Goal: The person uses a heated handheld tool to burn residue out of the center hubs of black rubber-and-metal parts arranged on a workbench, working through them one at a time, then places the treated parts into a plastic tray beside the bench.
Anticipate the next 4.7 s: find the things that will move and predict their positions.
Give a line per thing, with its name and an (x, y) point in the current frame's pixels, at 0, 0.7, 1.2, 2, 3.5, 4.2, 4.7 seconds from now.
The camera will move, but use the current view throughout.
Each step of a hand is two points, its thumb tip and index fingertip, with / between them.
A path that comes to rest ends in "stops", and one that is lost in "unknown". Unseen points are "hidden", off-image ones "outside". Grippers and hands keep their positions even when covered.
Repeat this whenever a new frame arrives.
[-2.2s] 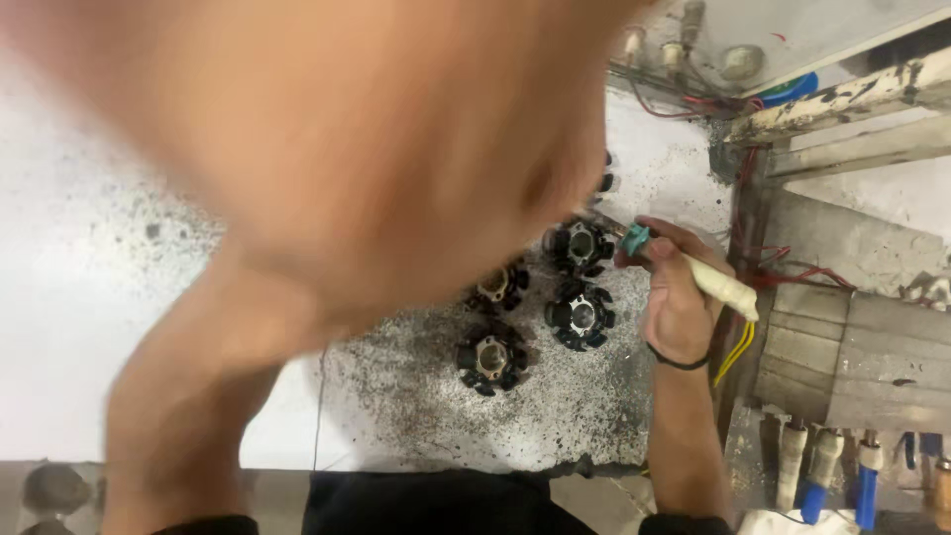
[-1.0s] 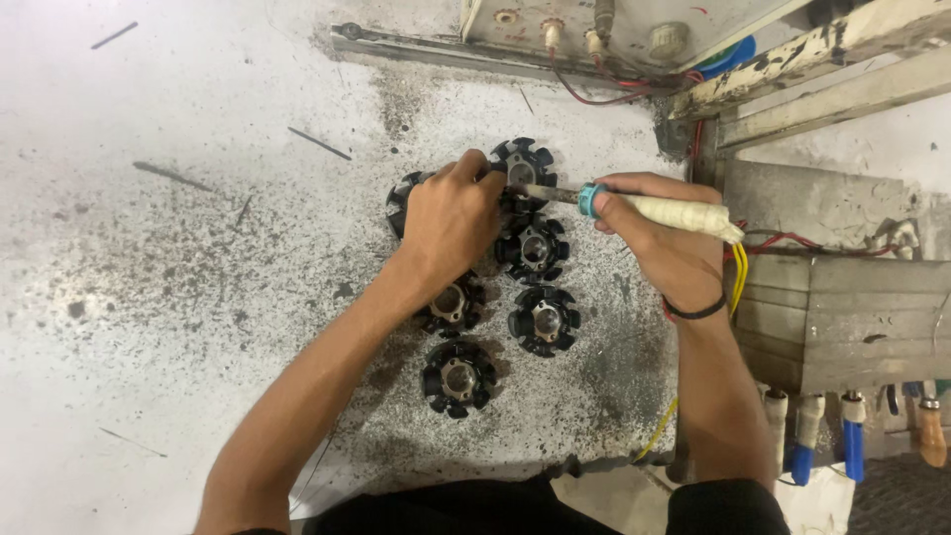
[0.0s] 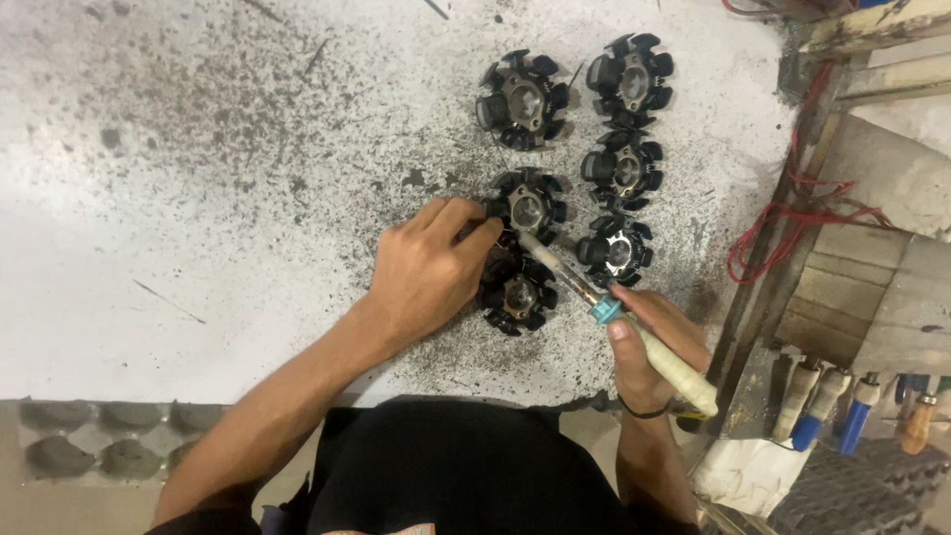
cream-handled soldering iron with teal collar: (627, 327) (613, 327) (603, 428) (588, 435) (775, 401) (772, 393) (772, 393)
blue-handled soldering iron: (865, 397) (865, 397) (865, 397) (865, 397) (865, 397) (811, 490) (675, 400)
left hand: (478, 228)/(495, 223) (492, 242)/(500, 223) (447, 322)/(485, 303) (475, 329)/(493, 312) (588, 427)/(601, 426) (620, 459)/(627, 453) (678, 438)/(689, 435)
right hand: (613, 320)/(620, 285) (598, 321)/(610, 288) (595, 421)/(601, 387) (568, 415)/(583, 385) (776, 425)/(799, 422) (806, 480)/(827, 491) (627, 444)/(660, 452)

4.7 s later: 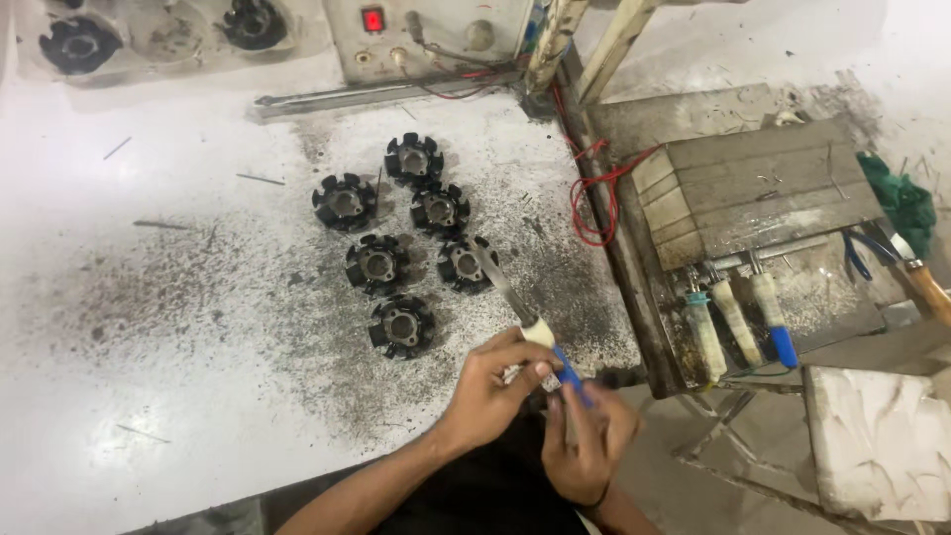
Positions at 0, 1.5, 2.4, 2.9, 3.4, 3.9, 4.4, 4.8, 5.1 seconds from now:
blue-handled soldering iron: (544, 340) (521, 344) (491, 359) (497, 358) (496, 359) (496, 348) (470, 274) (464, 273) (462, 271)
left hand: (546, 364)/(556, 358) (328, 295)/(340, 279) (375, 345)/(378, 332) (373, 342)/(381, 327) (373, 343)/(379, 332) (369, 348)/(369, 339) (339, 281)/(354, 259) (348, 287)/(350, 273) (349, 291)/(353, 281)
right hand: (548, 408)/(558, 391) (512, 345)/(502, 325) (489, 365)/(480, 347) (486, 369)/(476, 350) (486, 370)/(476, 350) (496, 355)/(484, 338) (458, 277)/(450, 264) stops

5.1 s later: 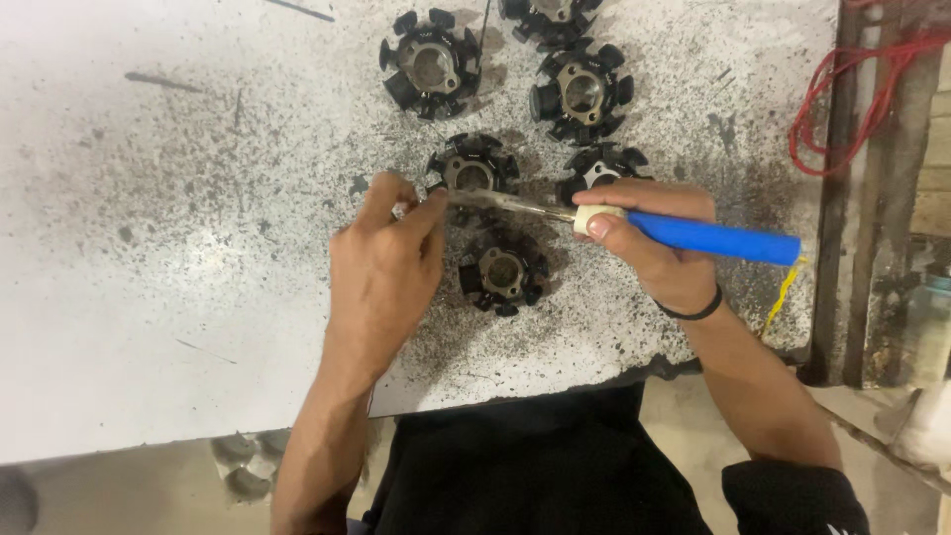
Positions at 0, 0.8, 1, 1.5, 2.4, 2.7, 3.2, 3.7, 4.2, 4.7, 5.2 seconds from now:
blue-handled soldering iron: (614, 223) (622, 226) (640, 222) (594, 93) (589, 98) (593, 102) (592, 101) (588, 94) (655, 177) (624, 228) (621, 217)
left hand: (434, 218)/(440, 203) (435, 218)/(440, 190) (429, 213)/(433, 198) (395, 92)/(385, 57) (385, 84)/(408, 75) (386, 108)/(402, 95) (385, 86)/(402, 76) (388, 85)/(402, 73) (374, 163)/(385, 149) (435, 212)/(441, 197) (436, 203)/(439, 192)
right hand: (600, 222)/(585, 199) (608, 226)/(594, 200) (633, 221)/(616, 187) (584, 81)/(569, 63) (579, 97)/(564, 77) (582, 98)/(567, 77) (579, 97)/(565, 74) (578, 91)/(565, 68) (653, 183)/(637, 156) (610, 226)/(593, 197) (615, 219)/(598, 189)

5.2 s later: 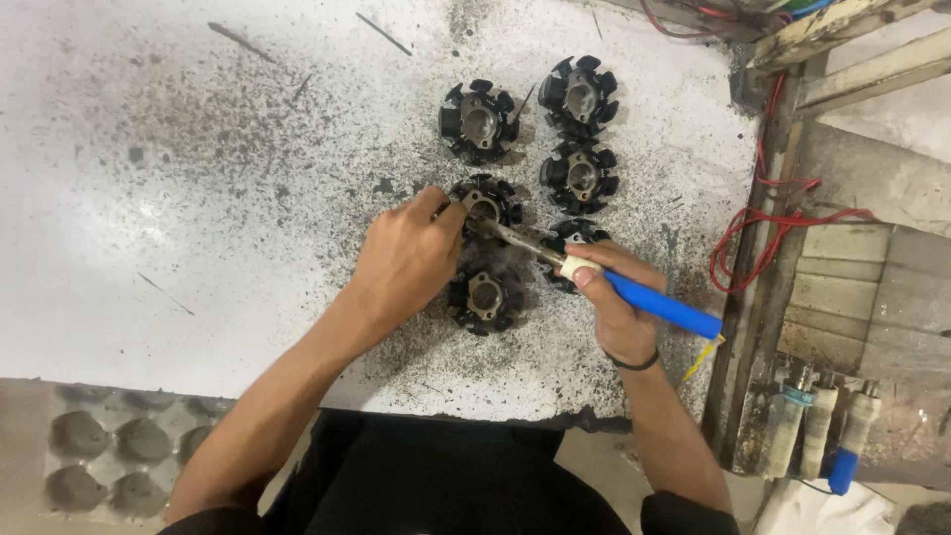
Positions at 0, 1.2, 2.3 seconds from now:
blue-handled soldering iron: (593, 275) (670, 179) (668, 183)
left hand: (448, 222)/(452, 214) (536, 93)/(551, 88) (543, 100)/(549, 99)
right hand: (588, 275)/(581, 249) (667, 172)/(664, 157) (660, 174)/(658, 157)

